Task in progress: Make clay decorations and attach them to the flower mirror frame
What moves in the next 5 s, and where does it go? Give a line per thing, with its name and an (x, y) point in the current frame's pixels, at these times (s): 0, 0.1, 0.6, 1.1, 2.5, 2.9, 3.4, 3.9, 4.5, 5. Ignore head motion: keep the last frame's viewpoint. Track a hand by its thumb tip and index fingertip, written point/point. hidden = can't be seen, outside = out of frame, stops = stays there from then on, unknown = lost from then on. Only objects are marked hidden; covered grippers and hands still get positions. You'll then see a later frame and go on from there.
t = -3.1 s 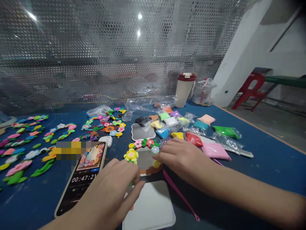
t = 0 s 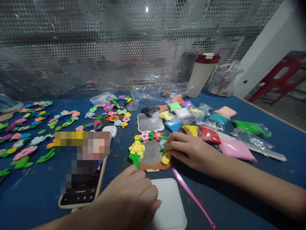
pink plastic sculpting knife: (193, 197) (193, 197) (193, 197) (193, 197) (193, 197) (193, 197) (193, 197) (186, 180) (185, 166) (178, 154)
left hand: (154, 193)/(147, 210) (153, 193)/(147, 209) (154, 195)/(147, 210) (149, 159)/(145, 166) (167, 146)/(162, 148) (164, 147)/(160, 149) (164, 148)/(159, 149) (165, 142)/(160, 146) (158, 147)/(154, 152) (154, 141)/(159, 141)
right hand: (170, 150)/(167, 154) (171, 150)/(166, 154) (171, 149)/(165, 152) (172, 148)/(165, 150) (172, 148)/(168, 149) (172, 148)/(169, 149) (184, 153)/(177, 155) (197, 188)/(189, 184) (192, 171)/(191, 175) (187, 154)/(182, 157)

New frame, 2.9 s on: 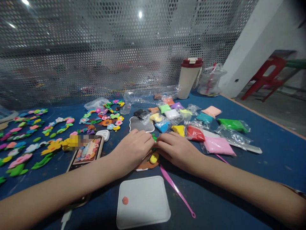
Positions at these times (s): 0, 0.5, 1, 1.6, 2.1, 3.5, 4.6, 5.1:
pink plastic sculpting knife: (177, 190) (177, 190) (172, 176) (170, 164) (164, 153) (164, 152) (163, 153) (161, 153)
left hand: (152, 147)/(148, 149) (151, 148)/(147, 149) (149, 143)/(146, 146) (143, 148)/(140, 152) (140, 142)/(146, 142) (147, 153)/(156, 149) (148, 155)/(158, 151) (148, 156)/(158, 151)
right hand: (158, 148)/(156, 149) (168, 151)/(161, 154) (182, 183)/(174, 180) (177, 168)/(176, 171) (171, 152)/(168, 155) (172, 154)/(167, 152) (173, 157)/(165, 150) (171, 158)/(163, 150)

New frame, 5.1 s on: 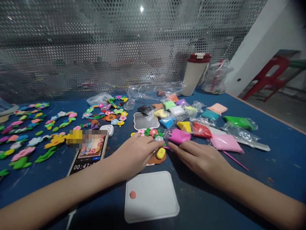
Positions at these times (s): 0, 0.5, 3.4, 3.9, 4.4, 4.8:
pink plastic sculpting knife: (168, 148) (169, 149) (174, 166) (180, 174) (184, 177) (186, 180)
left hand: (155, 152)/(165, 146) (149, 136)/(158, 130) unknown
right hand: (179, 154)/(170, 145) (181, 154)/(171, 147) (186, 160)/(180, 170) (184, 172)/(184, 179) (192, 177)/(190, 182) (193, 179)/(191, 185)

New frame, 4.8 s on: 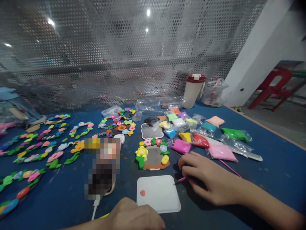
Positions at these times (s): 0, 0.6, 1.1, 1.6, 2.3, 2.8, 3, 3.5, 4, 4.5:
green clay lump: hidden outside (155, 201) (162, 173) (167, 174) (170, 175) (171, 173) (169, 175) (170, 175) (177, 161)
left hand: outside outside (155, 205)/(160, 199) (174, 178)/(166, 172) (169, 176)/(166, 178) (168, 172)/(167, 178) (168, 173)/(170, 175) (167, 172)/(165, 176) (168, 170)/(159, 172) (158, 156)/(158, 159)
right hand: (192, 181)/(190, 185) (191, 146)/(190, 146) (193, 149)/(190, 150) (186, 174)/(177, 170) (172, 178)/(171, 179) (173, 176)/(171, 177) (176, 175)/(171, 173) (173, 178)/(168, 175) (170, 177)/(170, 179) (178, 164)/(170, 162)

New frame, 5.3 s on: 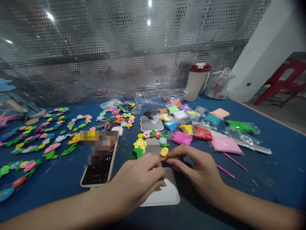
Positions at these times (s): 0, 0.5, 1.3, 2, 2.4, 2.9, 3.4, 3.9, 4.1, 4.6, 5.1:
green clay lump: (175, 157) (174, 157) (174, 157) (171, 157) (166, 159) (158, 161) (160, 162) (161, 168) (159, 164) (164, 164) (165, 165)
left hand: (165, 181)/(163, 180) (164, 192)/(164, 187) (165, 184)/(161, 185) (162, 184)/(155, 176) (172, 171)/(168, 172) (166, 161)/(164, 168) (167, 162)/(163, 167) (170, 168)/(166, 176) (168, 161)/(165, 173) (162, 156)/(162, 176) (167, 164)/(162, 183)
right hand: (169, 159)/(168, 159) (171, 159)/(164, 158) (168, 157)/(170, 157) (170, 160)/(168, 155) (169, 169)/(161, 164) (176, 151)/(171, 151) (175, 150)/(171, 152) (175, 155)/(170, 157) (180, 159)/(169, 157) (169, 168)/(160, 158) (169, 167)/(160, 158)

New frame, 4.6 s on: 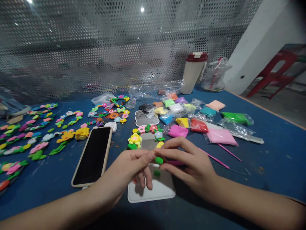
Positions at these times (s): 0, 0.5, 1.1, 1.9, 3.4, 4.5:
left hand: (157, 151)/(157, 172) (162, 160)/(157, 179) (155, 164)/(156, 144) (155, 168)/(160, 157) (151, 185)/(162, 180) (162, 164)/(164, 174)
right hand: (164, 164)/(154, 154) (164, 162)/(155, 154) (166, 160)/(156, 152) (161, 170)/(154, 169) (160, 194)/(156, 180) (162, 168)/(154, 157)

